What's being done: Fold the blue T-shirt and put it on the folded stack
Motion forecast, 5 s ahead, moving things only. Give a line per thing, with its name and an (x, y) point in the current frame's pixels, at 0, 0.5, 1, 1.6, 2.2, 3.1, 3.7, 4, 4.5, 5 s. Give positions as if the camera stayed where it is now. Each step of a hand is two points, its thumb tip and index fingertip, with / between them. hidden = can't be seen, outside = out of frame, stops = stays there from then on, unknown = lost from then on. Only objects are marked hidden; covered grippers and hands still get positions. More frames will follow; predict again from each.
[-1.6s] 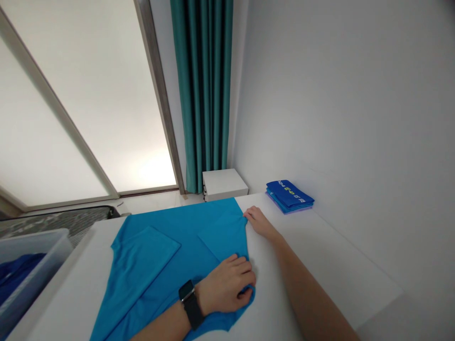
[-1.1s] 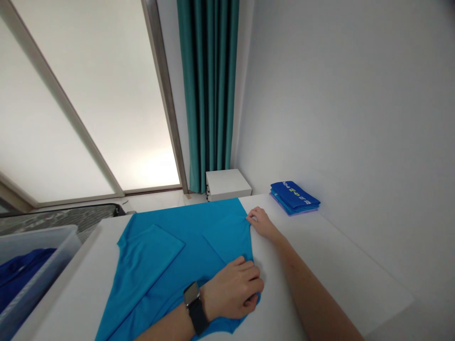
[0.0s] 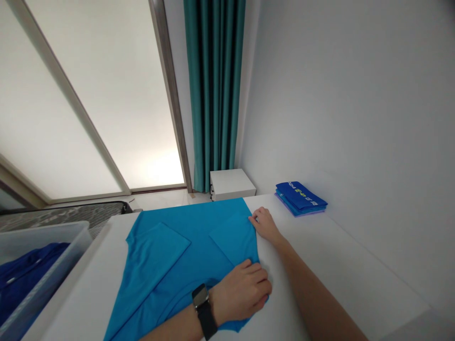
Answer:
left hand: (268, 298)/(264, 296) (235, 232)/(240, 231) (242, 212)/(241, 213) (240, 211)/(240, 211) (247, 224)/(249, 220) (253, 248)/(257, 231) (247, 259)/(249, 240) (246, 259)/(249, 241) (246, 259)/(248, 241) (245, 253)/(247, 240)
right hand: (249, 217)/(252, 221) (256, 215)/(251, 219) (252, 217)/(252, 220) (250, 217)/(252, 221) (252, 216)/(251, 218) (258, 212)/(255, 215) (264, 233)/(257, 229) (262, 275)/(256, 268) (270, 289)/(261, 289) (271, 292)/(263, 296)

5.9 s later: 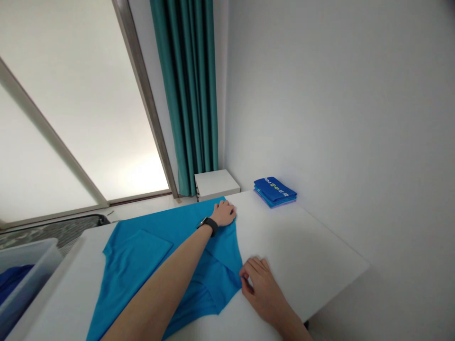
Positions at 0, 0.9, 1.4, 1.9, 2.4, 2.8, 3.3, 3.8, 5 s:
left hand: (234, 212)/(232, 214) (199, 221)/(201, 223) (171, 228)/(174, 230) (193, 230)/(190, 236) (192, 232)/(189, 237) (191, 235)/(189, 238) (191, 239)/(189, 241) (174, 238)/(177, 239) unknown

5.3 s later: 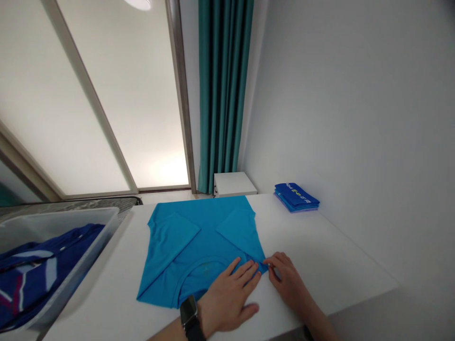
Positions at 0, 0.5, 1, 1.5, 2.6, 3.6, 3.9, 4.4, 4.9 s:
left hand: (259, 310)/(265, 275) (258, 315)/(266, 281) (258, 313)/(266, 281) (259, 314)/(267, 280) (259, 312)/(266, 279) (216, 222)/(214, 227) (220, 225)/(216, 228) (217, 223)/(215, 225) (251, 246)/(255, 233)
right hand: (272, 266)/(264, 266) (272, 263)/(264, 260) (268, 262)/(264, 266) (261, 218)/(254, 217) (254, 210)/(253, 213) (252, 211)/(253, 213) (253, 211)/(254, 214) (253, 211)/(254, 214) (257, 214)/(254, 214)

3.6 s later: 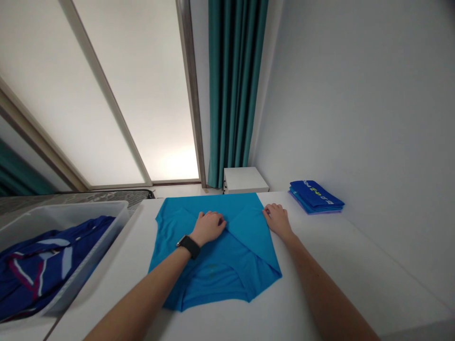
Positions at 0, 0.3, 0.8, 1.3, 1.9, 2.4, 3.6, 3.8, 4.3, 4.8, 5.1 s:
left hand: (224, 221)/(222, 226) (228, 224)/(224, 227) (225, 222)/(223, 224) (262, 251)/(267, 236) (274, 273)/(276, 243) (274, 276)/(276, 243) (271, 245)/(268, 228) (271, 234)/(266, 219) (276, 238)/(269, 220) (276, 248)/(270, 227) (276, 251)/(269, 229)
right hand: (263, 211)/(265, 213) (265, 210)/(265, 213) (265, 210)/(266, 213) (269, 214)/(265, 213) (281, 263)/(276, 261) (281, 273)/(279, 270) (282, 293)/(269, 267) unknown

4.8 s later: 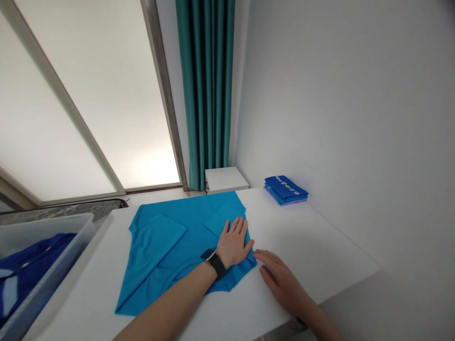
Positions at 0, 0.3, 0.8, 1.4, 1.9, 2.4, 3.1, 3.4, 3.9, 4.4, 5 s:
left hand: (253, 240)/(247, 222) (253, 243)/(246, 224) (254, 243)/(247, 223) (253, 243)/(247, 223) (254, 242)/(247, 223) (228, 236)/(226, 222) (162, 246)/(162, 229) (162, 246)/(162, 228) (171, 245)/(169, 227) (165, 247)/(163, 229) unknown
right hand: (261, 269)/(251, 255) (259, 228)/(252, 225) (244, 208)/(243, 208) (241, 205)/(242, 208) (243, 204)/(242, 204) (228, 218)/(225, 210) (215, 233)/(218, 216) unknown

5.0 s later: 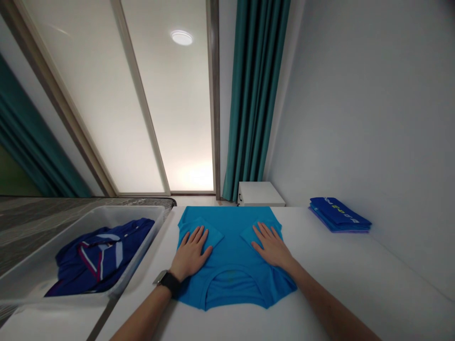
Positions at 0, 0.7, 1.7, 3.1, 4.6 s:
turquoise blue T-shirt: (233, 251) (231, 254) (232, 258) (234, 273) (234, 269)

